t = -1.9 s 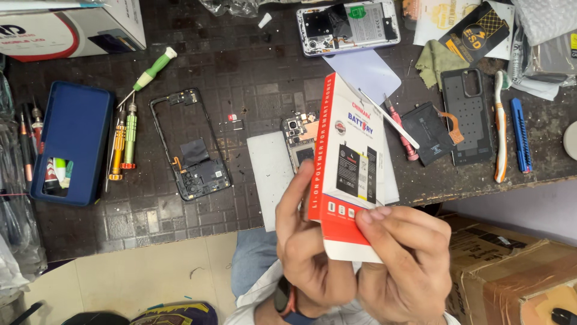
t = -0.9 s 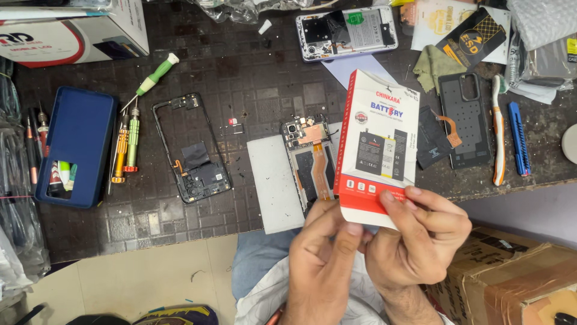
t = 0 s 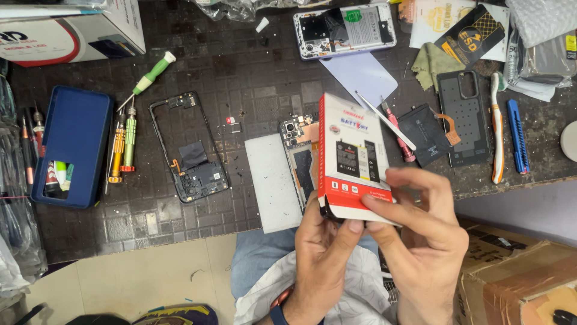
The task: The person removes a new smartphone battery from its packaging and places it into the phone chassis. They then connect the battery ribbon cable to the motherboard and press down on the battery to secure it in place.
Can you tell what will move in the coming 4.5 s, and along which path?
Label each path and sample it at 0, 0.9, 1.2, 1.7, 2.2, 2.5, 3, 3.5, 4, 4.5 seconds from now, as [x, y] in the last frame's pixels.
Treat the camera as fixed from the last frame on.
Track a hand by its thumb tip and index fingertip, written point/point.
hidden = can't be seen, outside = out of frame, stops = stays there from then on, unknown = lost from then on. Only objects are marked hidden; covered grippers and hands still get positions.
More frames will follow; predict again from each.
red and white battery box: [353, 155] [433, 121] [416, 118] [322, 56] [224, 42] stops
black plastic tray: [330, 213] [361, 205] [332, 204] [294, 218] [292, 200] [300, 198] [300, 182] [228, 63] [235, 81] [235, 81]
black and orange battery: hidden [368, 201] [338, 202] [291, 222] [292, 203] [299, 203] [322, 205] [388, 192] [395, 181] [336, 157]
left hand: [357, 222]/[352, 188] [328, 232]/[345, 197] [326, 208]/[328, 190] [273, 238]/[271, 211] [278, 216]/[278, 206] [288, 220]/[279, 207] [250, 223]/[273, 188] [196, 100]/[207, 71] [279, 139]/[225, 128] [310, 189]/[293, 178]
right hand: [364, 216]/[371, 192] [465, 100]/[457, 74] [449, 98]/[450, 68] [361, 71]/[383, 48] [350, 196]/[350, 175] [326, 217]/[342, 181] [350, 213]/[359, 201] [419, 183]/[405, 167] [419, 174]/[420, 161] [359, 145]/[367, 132]

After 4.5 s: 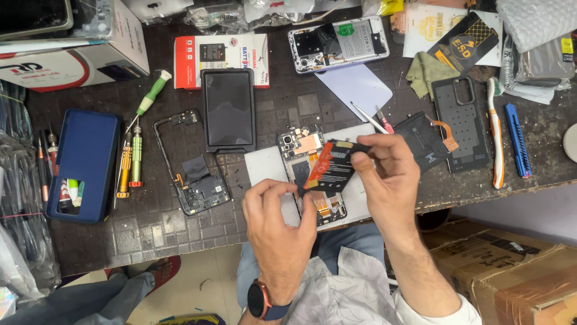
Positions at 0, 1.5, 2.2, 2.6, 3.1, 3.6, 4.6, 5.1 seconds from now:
black and orange battery: [334, 167] [318, 177] [317, 178] [315, 178] [313, 179] [313, 178] [315, 179] [318, 180]
left hand: [308, 199]/[291, 189] [290, 204]/[285, 176] [291, 203]/[289, 175] [295, 199]/[289, 177] [299, 198]/[288, 177] [300, 199]/[288, 177] [298, 204]/[288, 177] [279, 201]/[274, 175]
right hand: [356, 155]/[364, 142] [325, 161]/[324, 146] [323, 161]/[321, 148] [319, 161]/[316, 147] [332, 171]/[334, 154] [328, 193]/[339, 168] [309, 223]/[343, 175] [311, 224]/[345, 175]

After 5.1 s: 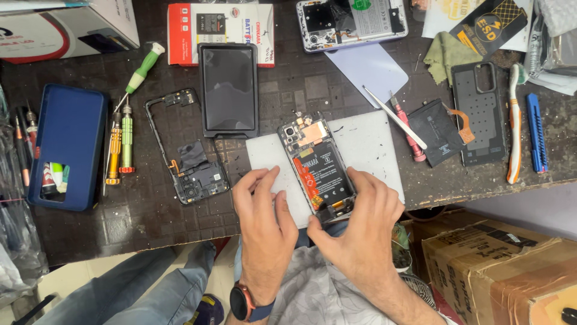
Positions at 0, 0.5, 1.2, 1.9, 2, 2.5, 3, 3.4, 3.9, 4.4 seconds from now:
black and orange battery: [323, 173] [339, 178] [336, 163] stops
opened smartphone chassis: [318, 168] [327, 176] [329, 167] stops
left hand: [282, 196]/[277, 169] [277, 198]/[262, 159] [288, 213]/[273, 158] [290, 215]/[274, 158] [289, 214]/[273, 158] [290, 213]/[274, 159] stops
right hand: [314, 221]/[353, 170] [365, 210]/[357, 154] [340, 203]/[323, 183] [328, 200]/[309, 181] [328, 201]/[309, 181] [326, 206]/[313, 183] [332, 202]/[308, 181] [331, 197]/[312, 178] [316, 210]/[309, 179] [327, 200]/[319, 171]

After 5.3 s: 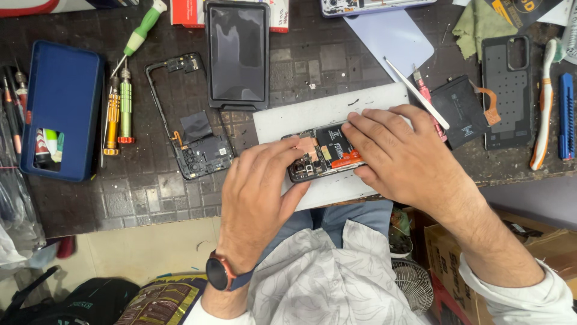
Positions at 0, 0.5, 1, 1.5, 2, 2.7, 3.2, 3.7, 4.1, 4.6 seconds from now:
black and orange battery: [343, 146] [338, 153] [333, 154] [325, 132] [322, 130] [335, 151] [336, 151] [336, 151] [334, 152] [332, 154]
opened smartphone chassis: [338, 149] [332, 148] [330, 147] [328, 147] [326, 145] [328, 148] stops
left hand: [306, 183]/[297, 146] [310, 171]/[294, 146] [311, 167]/[293, 144] [307, 167]/[292, 144] [304, 163]/[291, 143] [304, 164]/[291, 145] [303, 162]/[290, 144] [304, 162]/[291, 144] [304, 162]/[291, 144] [299, 165]/[291, 146]
right hand: [356, 168]/[349, 125] [339, 165]/[327, 143] [337, 166]/[325, 145] [338, 166]/[322, 145] [332, 157]/[315, 139] [336, 163]/[327, 144] [335, 161]/[317, 140] [334, 166]/[328, 144] [332, 161]/[324, 145] [334, 159]/[326, 144]

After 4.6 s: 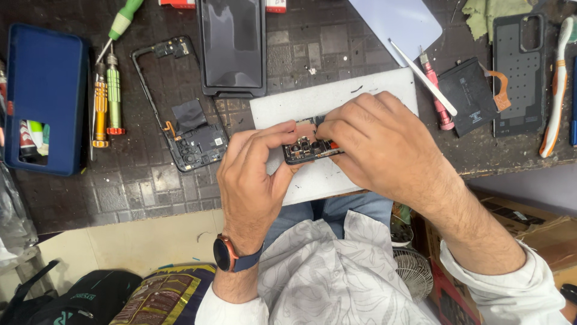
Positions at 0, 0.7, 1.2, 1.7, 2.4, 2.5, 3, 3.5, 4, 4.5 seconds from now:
black and orange battery: [333, 144] [340, 135] [346, 128] [352, 129] [349, 131] [350, 128] [362, 180] [359, 225] [349, 214] hidden
opened smartphone chassis: [330, 138] [327, 136] [340, 136] [342, 137] [340, 138] [342, 136] [349, 193] [342, 229] [324, 191] [324, 172]
left hand: [298, 156]/[290, 135] [299, 153]/[289, 135] [306, 163]/[291, 140] [309, 177]/[318, 153] [317, 172]/[315, 155] [318, 170]/[317, 153] [339, 210]/[330, 198] [336, 234]/[332, 222] [300, 182]/[314, 177] [316, 148]/[335, 156]
right hand: [335, 149]/[326, 133] [331, 146]/[318, 129] [352, 144]/[341, 129] [344, 153]/[344, 150] [345, 154]/[344, 149] [348, 148]/[346, 144] [366, 187]/[374, 195] [350, 231]/[373, 220] [362, 216]/[359, 196] [356, 181]/[351, 175]

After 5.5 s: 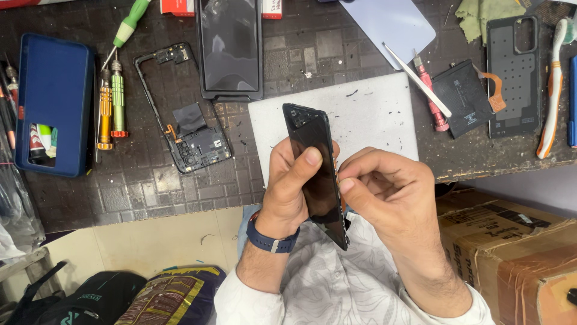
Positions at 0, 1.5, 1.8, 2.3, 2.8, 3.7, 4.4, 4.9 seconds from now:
left hand: [314, 154]/[326, 158] [314, 153]/[327, 153] [314, 152]/[327, 153] [314, 153]/[327, 152] [313, 154]/[328, 152] [315, 152]/[329, 151] [314, 149]/[330, 148] [325, 146]/[328, 144]
right hand: [345, 182]/[344, 179] [344, 181]/[344, 179] [344, 181]/[344, 181] [344, 181]/[344, 181] [343, 181]/[344, 181] [345, 181]/[345, 182] [346, 181]/[346, 176] [340, 189]/[348, 164]

